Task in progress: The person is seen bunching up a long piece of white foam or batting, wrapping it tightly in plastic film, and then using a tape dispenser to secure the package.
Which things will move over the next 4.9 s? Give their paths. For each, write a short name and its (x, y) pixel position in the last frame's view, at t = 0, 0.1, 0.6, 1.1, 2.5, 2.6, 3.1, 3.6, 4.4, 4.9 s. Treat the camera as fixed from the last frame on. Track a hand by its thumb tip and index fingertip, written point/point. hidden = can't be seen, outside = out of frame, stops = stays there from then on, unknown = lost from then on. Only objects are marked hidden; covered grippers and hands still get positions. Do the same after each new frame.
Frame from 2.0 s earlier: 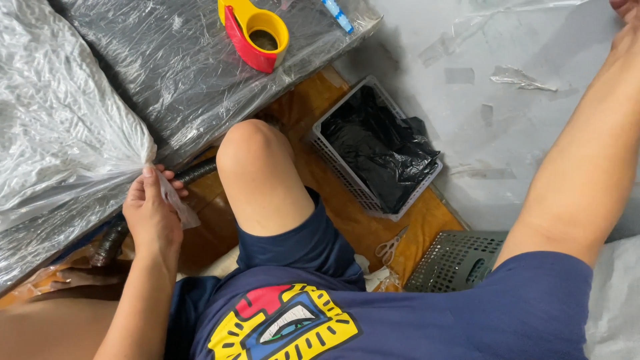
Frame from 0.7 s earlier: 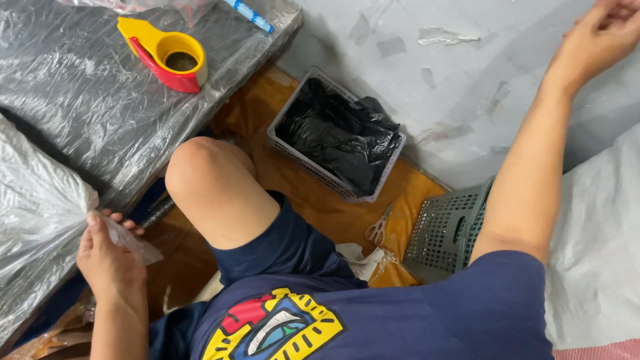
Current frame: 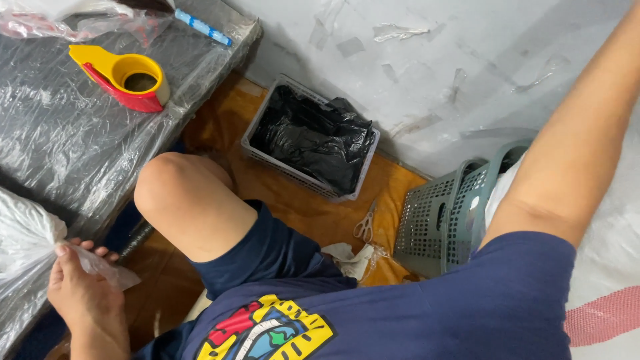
white foam pad in clear plastic bag: (22, 235) (23, 233) (25, 235) (21, 226) outside outside outside outside outside outside
strip of clear tape: hidden hidden hidden hidden (96, 220) (98, 218) (97, 219) (99, 222) (112, 224) (117, 225)
left hand: (57, 246)/(74, 243) (56, 246)/(72, 244) (64, 247)/(79, 245) (66, 243)/(81, 240) (61, 239)/(84, 232) (61, 238)/(83, 233) (70, 229)/(101, 222) (67, 232)/(106, 233) (81, 242)/(108, 240) (85, 240)/(115, 241)

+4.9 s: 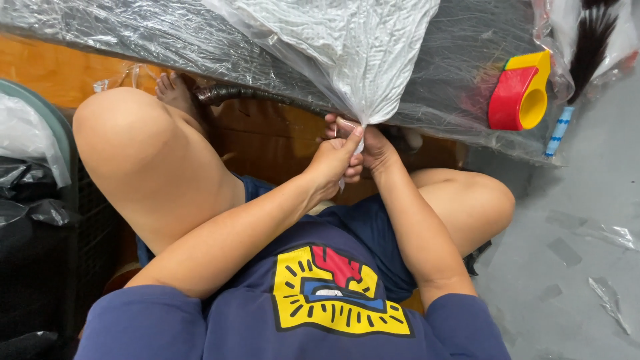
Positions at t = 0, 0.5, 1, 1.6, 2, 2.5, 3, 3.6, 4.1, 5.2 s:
white foam pad in clear plastic bag: (350, 40) (353, 40) (353, 40) (352, 51) (353, 54) (350, 54) (351, 56) (346, 52) (352, 52) (355, 59)
strip of clear tape: (345, 128) (344, 121) (358, 130) (377, 141) (378, 144) (383, 146) (383, 145) (352, 135) hidden (391, 148)
left hand: (357, 127)/(358, 149) (358, 131)/(358, 144) (359, 138)/(361, 146) (363, 142)/(368, 147) (367, 140)/(370, 146) (375, 137)/(368, 147) (374, 137)/(371, 148) (362, 140)/(372, 146) (363, 142)/(374, 140) (385, 145)/(382, 150)
right hand: (341, 121)/(331, 119) (343, 149)/(342, 147) (351, 133)/(353, 129) (395, 149)/(392, 146) (400, 152)/(396, 149) (427, 152)/(412, 181) (392, 158)/(391, 149) (345, 131)/(337, 127) (392, 148)/(389, 148) (399, 154)/(400, 148)

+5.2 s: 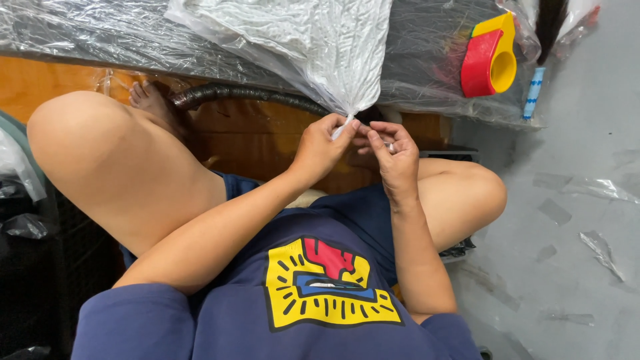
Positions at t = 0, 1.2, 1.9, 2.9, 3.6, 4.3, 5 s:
right hand: (372, 132)/(373, 126) (388, 137)/(387, 130) (406, 136)/(384, 123) (369, 130)/(384, 107) (363, 137)/(367, 119) (365, 132)/(363, 133) (375, 126)/(366, 158)

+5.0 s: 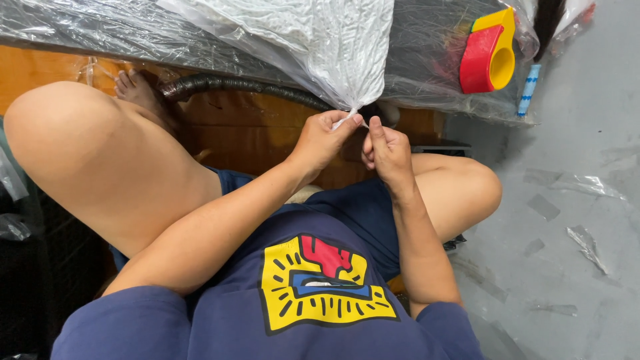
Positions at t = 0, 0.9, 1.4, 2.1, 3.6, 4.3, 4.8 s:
white foam pad in clear plastic bag: (315, 32) (314, 32) (313, 34) (313, 41) outside outside outside
left hand: (360, 118)/(360, 125) (357, 116)/(357, 124) (351, 116)/(355, 135) (346, 110)/(354, 138) (385, 86)/(392, 49) (328, 63)/(373, 34) outside
right hand: (377, 120)/(366, 153) (361, 124)/(365, 118) (369, 114)/(361, 135) (337, 112)/(343, 129) (390, 76)/(393, 61) (510, 58)/(514, 34) (472, 66)/(483, 47)

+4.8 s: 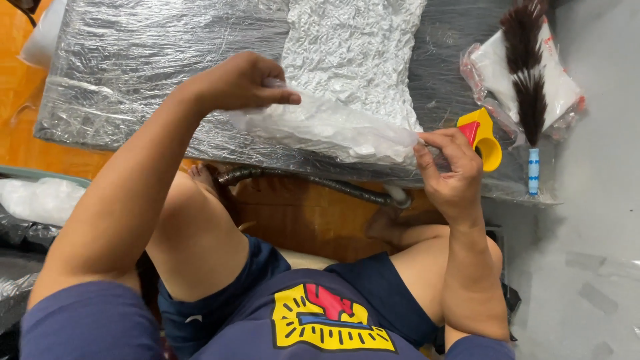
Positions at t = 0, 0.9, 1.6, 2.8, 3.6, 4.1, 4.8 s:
white foam pad in clear plastic bag: (348, 70) (345, 71) (342, 76) (347, 83) (352, 83) (356, 79) (356, 70)
left hand: (298, 103)/(276, 101) (307, 179)/(311, 128) (291, 138)/(306, 124) (304, 100)/(313, 84) (336, 137)/(374, 88) (337, 124)/(376, 83) (339, 113)/(373, 70)
right hand: (416, 150)/(419, 139) (415, 147)/(414, 142) (367, 174)/(383, 138) (391, 111)/(387, 119) (397, 94)/(388, 104) (392, 75)/(392, 96) (367, 135)/(402, 62)

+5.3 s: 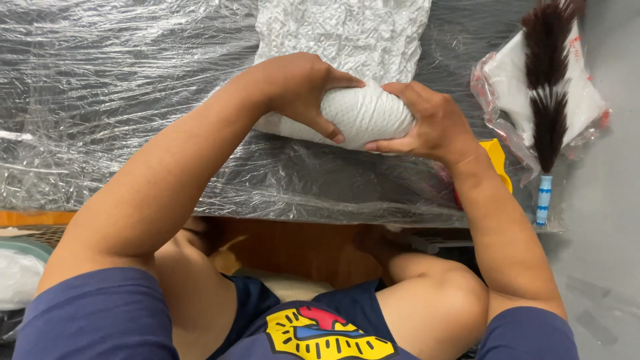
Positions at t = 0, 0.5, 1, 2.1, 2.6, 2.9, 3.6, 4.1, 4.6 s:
white foam pad in clear plastic bag: (338, 100) (350, 60) (352, 52) (337, 168) (329, 163) (335, 149) (359, 105) (359, 96) (345, 118)
left hand: (332, 145)/(356, 82) (359, 67)/outside (343, 93)/outside (334, 188)/(322, 127) (341, 162)/(319, 123) (352, 137)/(353, 97) (370, 42)/(344, 55) (370, 35)/(339, 42) (351, 70)/(334, 56)
right hand: (371, 146)/(385, 88) (401, 79)/(400, 48) (397, 53)/(399, 49) (395, 144)/(389, 156) (345, 187)/(368, 116) (350, 168)/(366, 105) (381, 44)/(373, 51) (376, 41)/(385, 49) (377, 73)/(376, 78)

